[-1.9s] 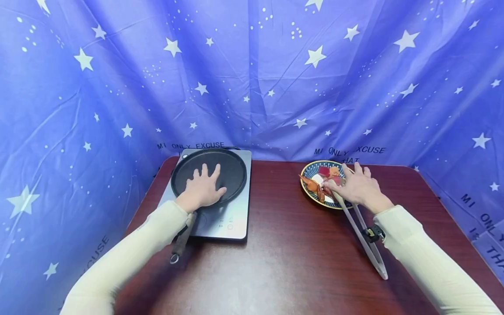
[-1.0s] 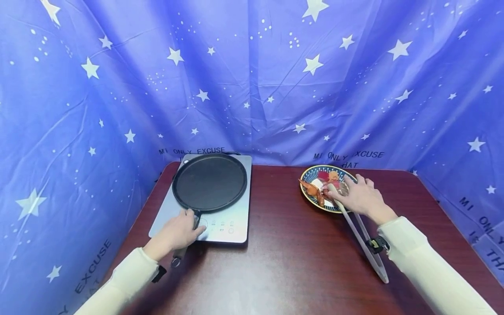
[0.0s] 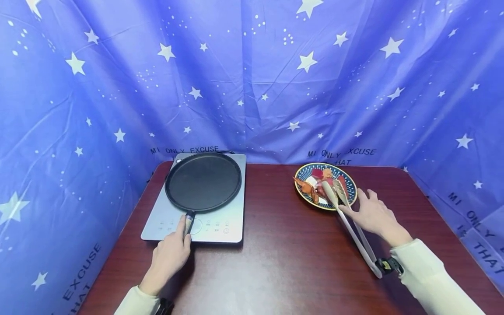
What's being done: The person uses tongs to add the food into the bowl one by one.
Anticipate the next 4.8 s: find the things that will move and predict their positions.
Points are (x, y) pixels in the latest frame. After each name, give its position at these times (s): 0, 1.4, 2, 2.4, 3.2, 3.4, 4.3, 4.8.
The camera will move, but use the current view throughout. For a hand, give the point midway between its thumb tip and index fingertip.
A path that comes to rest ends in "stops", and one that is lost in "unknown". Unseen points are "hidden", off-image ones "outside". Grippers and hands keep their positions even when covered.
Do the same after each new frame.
cream and pink kitchen tongs: (355, 228) (352, 220) (365, 210) (372, 212) (372, 210) (370, 208) stops
right hand: (356, 199) (370, 235) (379, 223) (385, 220) (387, 220) (386, 218) stops

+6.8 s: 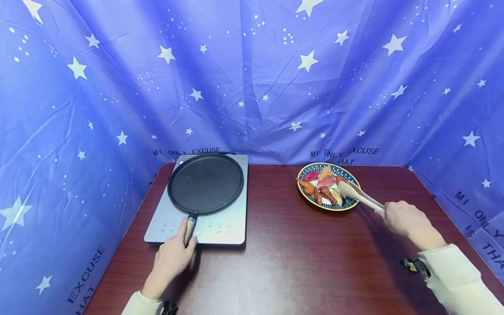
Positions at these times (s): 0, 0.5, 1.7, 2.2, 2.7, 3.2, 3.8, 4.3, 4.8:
cream and pink kitchen tongs: (377, 207) (379, 212) (377, 213) (367, 212) (350, 210) (319, 209) (279, 206) (261, 204) (256, 202)
red sausage: (341, 180) (340, 179) (334, 173) (325, 171) (304, 169) (274, 172) (233, 174) (219, 176) (218, 176)
right hand: (391, 217) (386, 220) (383, 219) (375, 219) (355, 219) (327, 219) (289, 215) (270, 213) (264, 212)

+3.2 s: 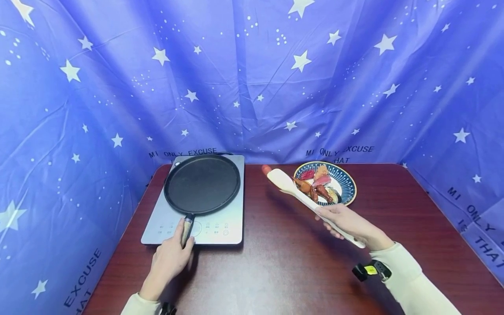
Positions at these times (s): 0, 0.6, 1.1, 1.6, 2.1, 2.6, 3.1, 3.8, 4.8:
cream and pink kitchen tongs: (315, 207) (275, 205) (257, 203) (252, 201) (248, 202) (242, 200) (236, 199) (231, 197) (228, 194)
red sausage: (269, 171) (228, 174) (214, 176) (213, 177) (209, 177) (207, 178) (201, 178) stops
right hand: (323, 217) (285, 214) (266, 213) (260, 211) (256, 208) (252, 207) (247, 206) (241, 203) (238, 199)

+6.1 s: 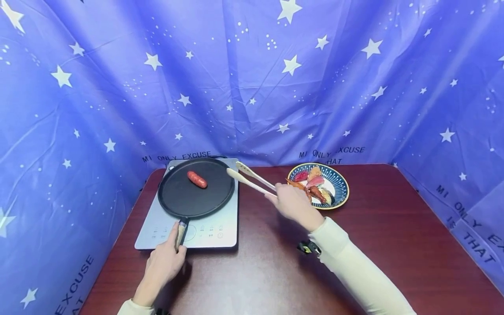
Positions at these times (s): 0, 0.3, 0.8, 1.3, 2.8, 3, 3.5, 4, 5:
cream and pink kitchen tongs: (269, 190) (291, 194) (313, 201) (331, 204) (356, 208) stops
small brown chicken wing: (317, 193) (317, 193) (317, 193) (317, 193) (317, 193) (317, 193) (317, 193) (317, 193) (316, 176)
right hand: (279, 197) (300, 199) (323, 207) (339, 212) (364, 215) stops

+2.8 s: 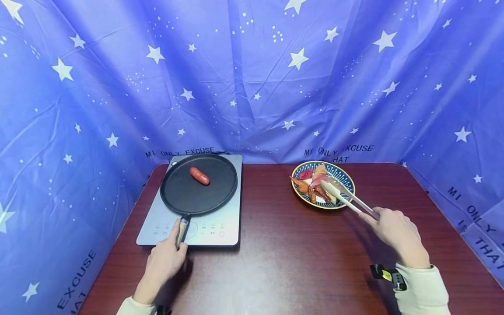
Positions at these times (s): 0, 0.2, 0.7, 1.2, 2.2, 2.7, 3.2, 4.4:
cream and pink kitchen tongs: (363, 209) (361, 211) (365, 212) (361, 212) (362, 211) (359, 213) (357, 212) (353, 212)
small brown chicken wing: (320, 192) (320, 192) (320, 192) (320, 192) (322, 176) (322, 184) stops

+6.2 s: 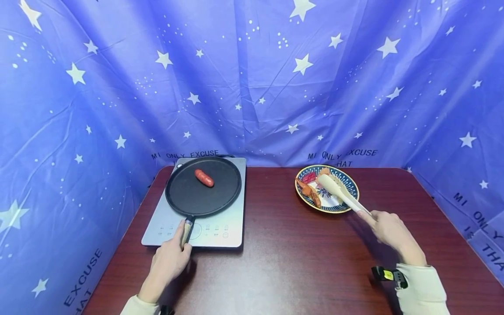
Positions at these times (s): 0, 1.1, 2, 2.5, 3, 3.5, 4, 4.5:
cream and pink kitchen tongs: (361, 211) (360, 207) (354, 208) (344, 201) (330, 196) (312, 195) (293, 192) (276, 193)
small brown chicken wing: (324, 177) hidden hidden hidden hidden hidden hidden (241, 169)
right hand: (372, 221) (370, 216) (360, 213) (352, 209) (341, 203) (323, 203) (305, 201) (287, 202)

